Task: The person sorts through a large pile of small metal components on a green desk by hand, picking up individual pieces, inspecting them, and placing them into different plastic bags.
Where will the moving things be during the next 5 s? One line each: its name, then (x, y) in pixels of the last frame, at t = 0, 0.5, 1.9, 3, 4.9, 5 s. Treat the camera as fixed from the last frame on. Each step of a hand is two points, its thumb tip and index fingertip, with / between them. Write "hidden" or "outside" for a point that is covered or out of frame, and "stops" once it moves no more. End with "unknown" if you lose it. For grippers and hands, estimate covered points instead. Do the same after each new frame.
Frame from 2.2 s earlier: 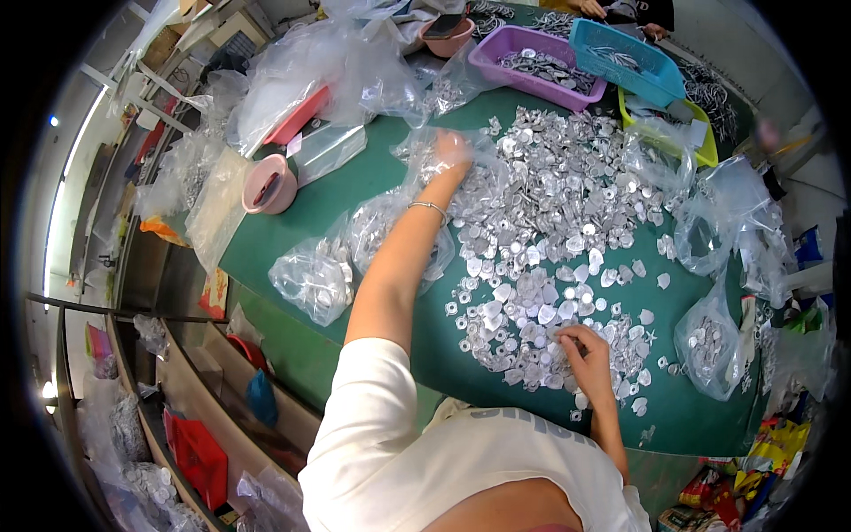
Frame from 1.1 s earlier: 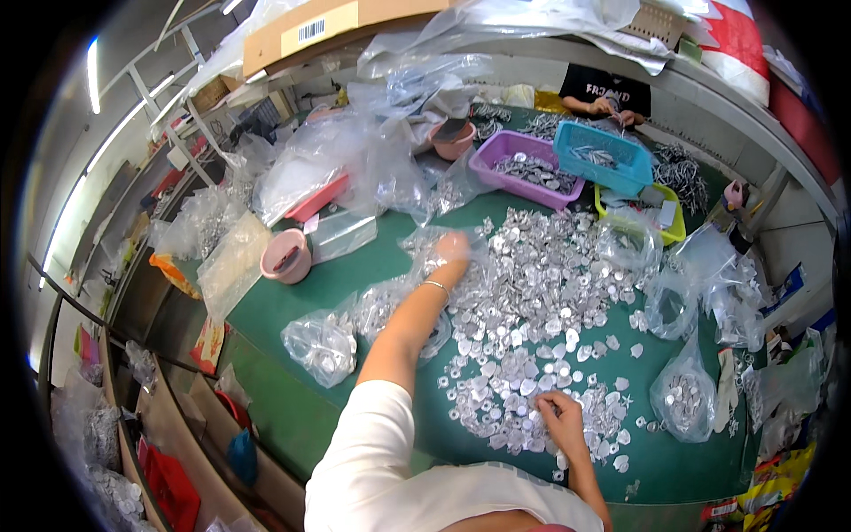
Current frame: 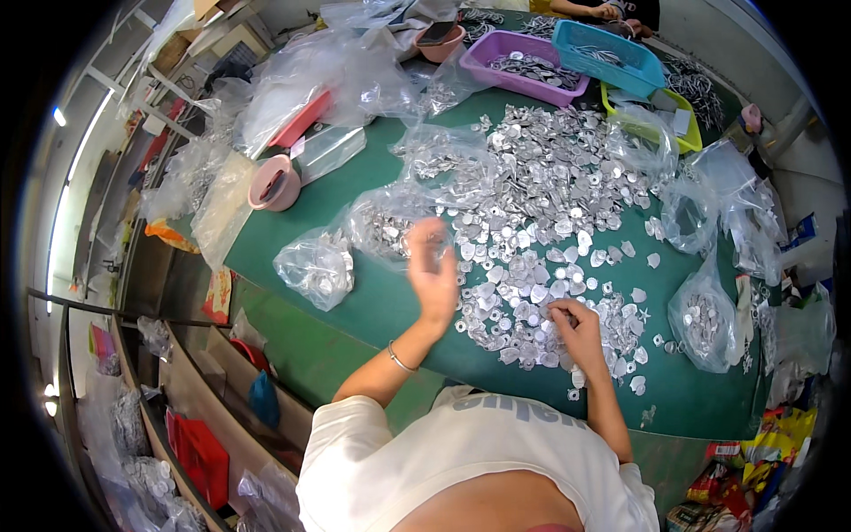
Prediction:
handful of small metal pieces: hidden hidden hidden (579, 259) (529, 338) (546, 331)
left hand: (453, 249)/(438, 223) (519, 189)/(512, 168) (513, 344)/(532, 326) (486, 274)/(488, 259) (488, 313)/(490, 300) (486, 309)/(485, 295)
right hand: (555, 312)/(553, 309) (533, 198)/(541, 173) (540, 285)/(536, 266) (563, 261)/(574, 256) (518, 340)/(527, 330) (527, 340)/(532, 329)

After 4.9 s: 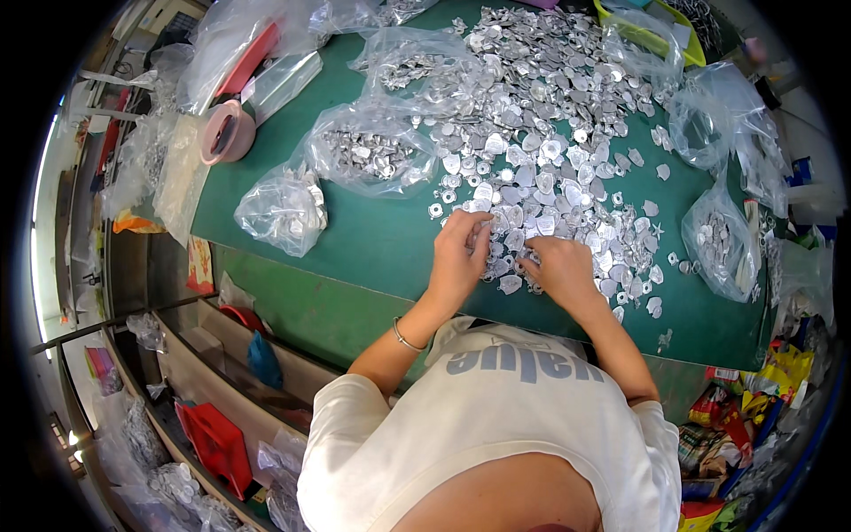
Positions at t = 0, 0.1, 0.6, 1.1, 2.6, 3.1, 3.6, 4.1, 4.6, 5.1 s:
handful of small metal pieces: (535, 257) (555, 249) (607, 237) (525, 262) hidden (601, 242) (600, 189) (614, 248) (589, 238) (586, 233)
left hand: (487, 231)/(488, 217) (484, 228)/(482, 211) (489, 159)/(479, 152) (519, 221)/(538, 226) (508, 190)/(522, 163) (507, 270)/(531, 258) (520, 148)/(522, 141) (548, 221)/(559, 190) (462, 224)/(461, 204) (461, 219)/(465, 198)
right hand: (523, 260)/(532, 248) (535, 260)/(538, 246) (623, 221)/(608, 212) (514, 256)/(513, 242) (548, 215)/(548, 200) (596, 248)/(598, 228) (579, 184)/(577, 175) (616, 214)/(605, 222) (567, 229)/(561, 218) (515, 219)/(514, 210)

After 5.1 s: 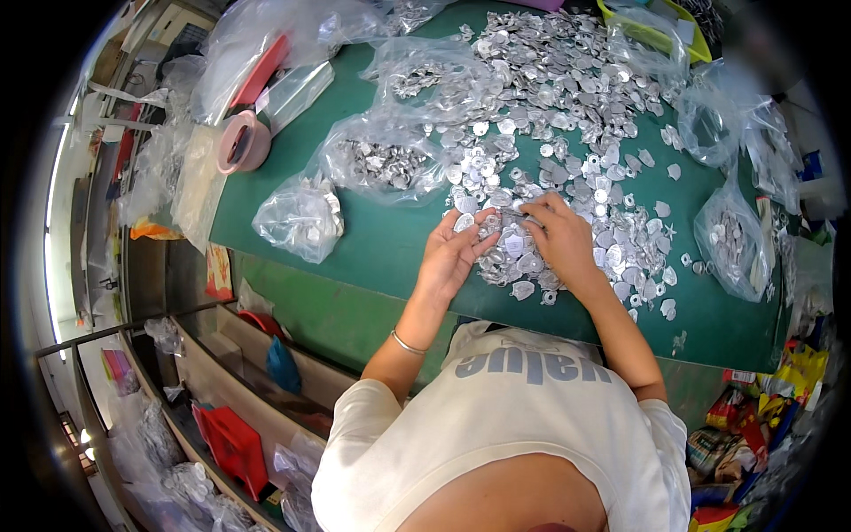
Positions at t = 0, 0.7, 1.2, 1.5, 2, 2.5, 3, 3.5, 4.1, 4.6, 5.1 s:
handful of small metal pieces: (598, 236) (595, 229) (576, 246) (594, 247) (579, 249) (597, 245) (607, 262) (598, 255) (587, 247) (595, 233) (612, 236)
interlocked silver metal pieces: hidden hidden hidden (518, 186) (555, 224) (559, 236) (574, 249) (554, 231) (558, 230) (565, 219) (559, 237)
left hand: (475, 225)/(478, 204) (491, 248)/(490, 201) (527, 216)/(524, 181) (521, 192)/(518, 178) (556, 237)/(554, 211) (553, 251)/(550, 222) (558, 265)/(567, 251) (555, 241)/(564, 210) (552, 227)/(565, 197) (554, 224)/(557, 190) (553, 250)/(562, 218)
right hand: (527, 224)/(526, 214) (573, 217)/(571, 219) (578, 211)/(565, 224) (590, 213)/(582, 231) (577, 222)/(557, 218) (576, 231)/(564, 228) (577, 249)/(577, 242) (570, 247)/(570, 236) (574, 241)/(573, 223) (580, 237)/(583, 204) (630, 221)/(603, 210)

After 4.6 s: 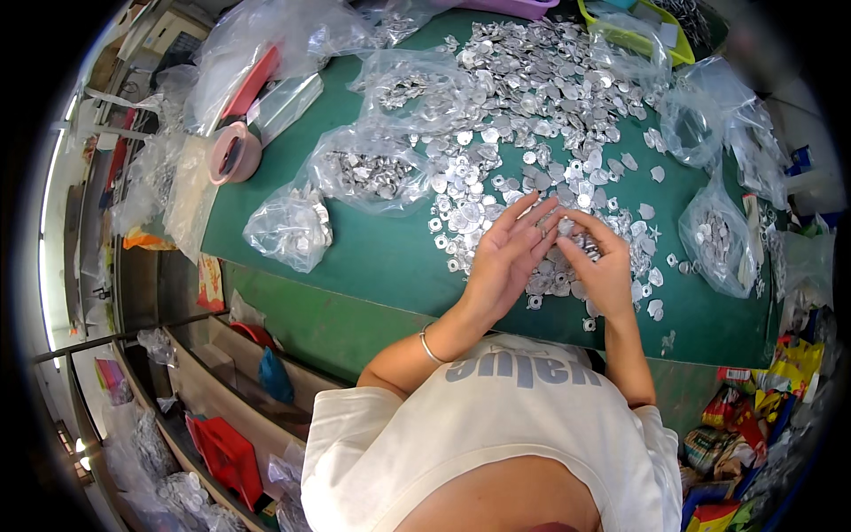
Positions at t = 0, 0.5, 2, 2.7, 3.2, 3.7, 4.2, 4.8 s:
handful of small metal pieces: (577, 237) (595, 239) hidden (640, 244) (558, 216) (573, 218) (587, 246) (516, 259)
interlocked silver metal pieces: (547, 223) (542, 242) hidden hidden hidden hidden hidden hidden
left hand: (535, 228)/(538, 195) (536, 254)/(544, 223) (481, 186)/(472, 158) (504, 282)/(518, 254) (485, 267)/(496, 252) (490, 256)/(489, 225) (504, 251)/(510, 234) (514, 232)/(534, 229)
right hand: (562, 241)/(564, 208) (612, 224)/(585, 213) (603, 242)/(604, 226) (630, 229)/(631, 224) (537, 211)/(538, 199) (570, 195)/(557, 193) (592, 226)/(578, 223) (509, 270)/(509, 245)

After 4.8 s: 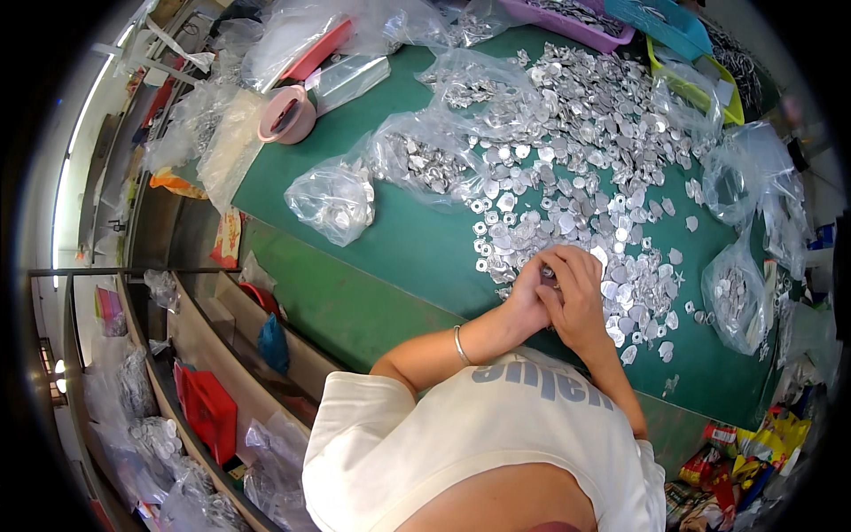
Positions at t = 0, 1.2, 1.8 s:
handful of small metal pieces: (549, 275) (653, 294) (679, 302)
left hand: (551, 250)/(570, 251) (565, 312)/(590, 295) (564, 309)/(588, 293)
right hand: (544, 284)/(549, 261) (642, 292)/(652, 279) (666, 292)/(669, 287)

